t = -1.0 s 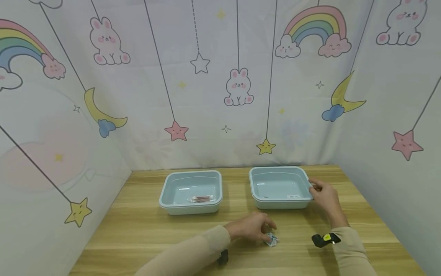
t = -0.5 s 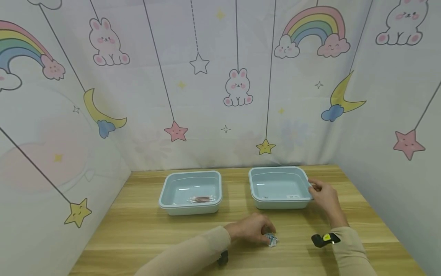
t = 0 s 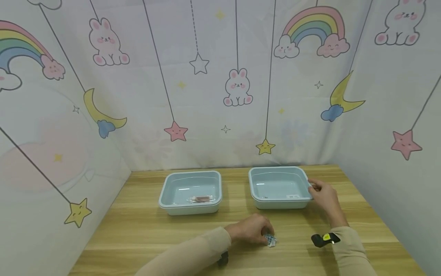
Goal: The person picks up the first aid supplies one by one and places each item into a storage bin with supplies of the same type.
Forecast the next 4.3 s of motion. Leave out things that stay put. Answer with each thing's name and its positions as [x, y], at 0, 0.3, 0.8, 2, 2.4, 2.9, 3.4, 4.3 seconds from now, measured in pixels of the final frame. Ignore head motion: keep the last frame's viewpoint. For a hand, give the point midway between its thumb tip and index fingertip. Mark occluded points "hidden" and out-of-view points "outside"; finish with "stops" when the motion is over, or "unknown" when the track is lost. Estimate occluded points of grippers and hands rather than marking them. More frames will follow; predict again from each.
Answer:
small blue-and-white wipe packets: [271, 241] [271, 242] [271, 240] [274, 219] [274, 214] [273, 206] [272, 201] [265, 192]
left hand: [266, 237] [265, 238] [266, 237] [268, 217] [268, 212] [268, 205] [267, 200] [262, 191]

